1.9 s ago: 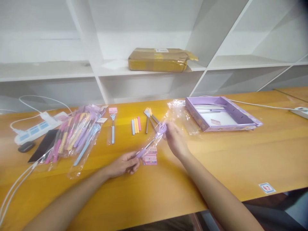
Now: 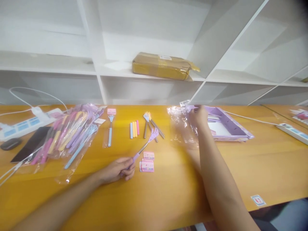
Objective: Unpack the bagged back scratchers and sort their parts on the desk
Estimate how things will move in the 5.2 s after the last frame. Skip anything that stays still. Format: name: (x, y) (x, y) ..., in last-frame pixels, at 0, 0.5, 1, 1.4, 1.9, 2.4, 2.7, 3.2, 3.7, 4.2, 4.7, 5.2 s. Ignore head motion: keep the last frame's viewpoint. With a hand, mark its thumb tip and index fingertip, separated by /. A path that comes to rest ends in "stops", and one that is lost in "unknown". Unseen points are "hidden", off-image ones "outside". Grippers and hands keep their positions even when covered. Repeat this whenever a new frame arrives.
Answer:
purple back scratcher: (148, 142) (149, 141) (153, 148) (166, 169) (160, 177) (155, 176) (155, 180) (160, 175) (153, 182) (156, 179) (188, 173) (160, 133)
purple handle grip: (135, 158) (136, 157) (138, 160) (141, 166) (133, 169) (130, 163) (131, 163) hidden hidden hidden hidden (107, 127)
clear plastic bag: (186, 119) (183, 127) stops
left hand: (133, 158)/(128, 170) (134, 158)/(129, 169) (137, 164)/(136, 171) (136, 168)/(141, 165) (127, 166)/(125, 171) (124, 154)/(122, 162) (128, 153)/(122, 162) (134, 160)/(129, 166) (129, 154)/(124, 161) (122, 149)/(119, 156) (79, 134)/(70, 150) (116, 137)/(115, 128)
right hand: (193, 110)/(194, 106) (206, 104)/(207, 96) (161, 149)/(155, 157) (143, 165)/(152, 173) (143, 169)/(151, 178) (140, 167)/(146, 175) (139, 169)/(145, 177) (144, 164)/(152, 174) (138, 171)/(143, 179) (144, 171)/(149, 180) (179, 160)/(178, 169) (155, 131)/(158, 138)

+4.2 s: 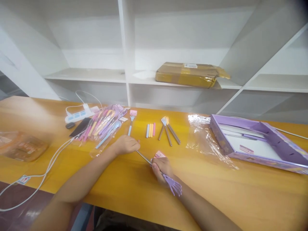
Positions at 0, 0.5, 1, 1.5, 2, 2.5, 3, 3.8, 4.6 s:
purple back scratcher: (162, 173) (194, 174) (173, 134) (165, 125) stops
purple handle grip: hidden hidden (129, 122) (149, 129) (148, 132) stops
blue back scratcher: (132, 121) (132, 121) (132, 121) (132, 121) (132, 118) (137, 123) (146, 154) (137, 164) (138, 164)
blue handle grip: (129, 131) (129, 131) (129, 131) (129, 131) (127, 134) (125, 136) (122, 166) (113, 180) (116, 179)
clear plastic bag: (130, 126) (130, 126) (130, 126) (130, 126) (131, 127) (132, 127) (135, 159) (122, 174) (124, 174)
pink label card: (133, 112) (133, 112) (133, 112) (133, 112) (133, 112) (144, 114) (162, 143) (148, 151) (150, 152)
left hand: (138, 141)/(134, 147) (109, 123)/(102, 133) (134, 131)/(134, 124) (147, 134)/(150, 129) (139, 129)/(140, 126) (132, 132)/(133, 126) (138, 165)/(144, 153) (145, 166)/(150, 153) (147, 166)/(151, 158)
right hand: (153, 164)/(157, 172) (186, 160)/(185, 170) (168, 132)/(170, 139) (163, 129)/(163, 129) (166, 126)/(168, 129) (163, 145)/(165, 151) (158, 143)/(158, 144) (148, 154)/(149, 152) unknown

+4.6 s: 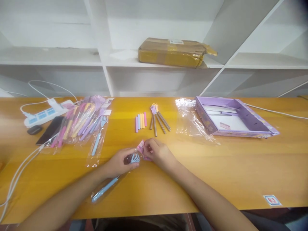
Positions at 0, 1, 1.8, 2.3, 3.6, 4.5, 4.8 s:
blue back scratcher: (130, 164) (130, 162) (128, 163) (127, 161) (153, 144) (152, 144) (155, 145)
blue handle grip: (105, 190) (105, 189) (104, 188) (104, 187) (135, 157) (134, 157) (137, 157)
clear plastic bag: (115, 180) (115, 179) (114, 179) (115, 174) (177, 128) (194, 121) (191, 119)
pink label card: (141, 147) (142, 147) (143, 149) (153, 138) (153, 145) stops
left hand: (140, 164)/(143, 153) (139, 162)/(143, 148) (139, 162)/(144, 149) (138, 159)/(140, 149) (135, 160)/(140, 160) (137, 161)/(142, 160) (137, 160)/(140, 162)

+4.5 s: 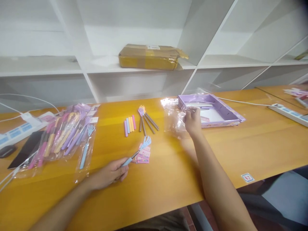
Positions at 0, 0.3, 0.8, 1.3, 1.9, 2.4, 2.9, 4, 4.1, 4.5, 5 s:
blue back scratcher: (141, 148) (144, 148) (138, 141) (146, 155) (146, 166) (151, 162) (197, 114) (147, 116) (145, 117) (147, 114) (143, 114)
blue handle grip: (126, 163) (129, 163) (126, 157) (126, 161) (124, 163) (125, 161) (101, 138) (119, 134) (120, 134) (119, 134) (123, 130)
left hand: (129, 167)/(134, 165) (129, 166)/(133, 168) (126, 160)/(131, 163) (127, 163)/(131, 161) (118, 164)/(116, 170) (119, 162)/(114, 167) (101, 140)/(102, 139) (117, 156)/(123, 141) (118, 156)/(123, 142) (117, 154)/(123, 142) (125, 145)/(128, 134)
right hand: (184, 110)/(185, 111) (182, 115)/(184, 110) (154, 131)/(152, 134) (129, 158)/(139, 165) (129, 162)/(142, 167) (130, 160)/(145, 165) (193, 106)/(190, 115) (150, 125)/(147, 124) (149, 126)/(146, 124) (151, 122)/(149, 120) (149, 121)/(147, 120)

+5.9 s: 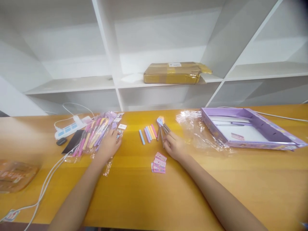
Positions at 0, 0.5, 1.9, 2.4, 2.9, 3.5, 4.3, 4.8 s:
blue back scratcher: (118, 135) (128, 148) (139, 165) (138, 161) (144, 165) (154, 165) (154, 159) (154, 159)
blue handle grip: (112, 161) (116, 173) (119, 184) (119, 179) (126, 185) (137, 179) stops
clear plastic bag: (112, 151) (121, 161) (127, 175) (127, 173) (134, 177) (186, 140) (199, 127) (197, 130)
pink label card: (122, 126) (134, 133) (151, 149) (165, 138) (163, 147) (161, 158) stops
left hand: (121, 138)/(122, 136) (129, 150)/(133, 142) (145, 168)/(150, 152) (144, 164)/(149, 150) (149, 169)/(152, 163) (143, 180)/(151, 180) (148, 172)/(150, 178) (147, 167)/(151, 177)
right hand: (166, 140)/(163, 142) (162, 142)/(158, 137) (160, 144)/(154, 146) (166, 136)/(166, 139) (150, 157)/(153, 157) (199, 127)/(191, 129) (206, 123)/(208, 134) (206, 126)/(205, 131)

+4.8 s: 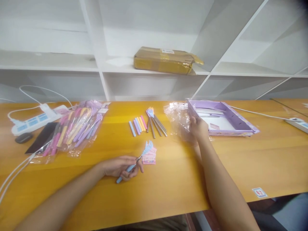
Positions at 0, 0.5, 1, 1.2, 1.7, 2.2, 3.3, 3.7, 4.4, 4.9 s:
blue back scratcher: (144, 152) (145, 148) (148, 152) (147, 165) (140, 169) (142, 171) (140, 178) (150, 186) (165, 189) (179, 168)
blue handle grip: (126, 173) (130, 168) (128, 162) (127, 160) (126, 156) hidden (125, 156) (126, 156) (127, 156) (113, 139)
left hand: (137, 162)/(141, 171) (138, 161)/(143, 158) (140, 161)/(138, 165) (136, 161)/(131, 166) (130, 146)/(123, 154) (131, 152)/(126, 161) (130, 147)/(122, 154) (136, 160)/(127, 164) (133, 149)/(122, 155) (119, 136)/(111, 144)
right hand: (191, 117)/(190, 122) (176, 119)/(175, 127) (134, 157)/(141, 165) (132, 162)/(142, 171) (127, 158)/(133, 166) (128, 159)/(133, 164) (131, 164)/(141, 174) (129, 165)/(136, 169) (142, 172)/(152, 176) (162, 152)/(162, 157)

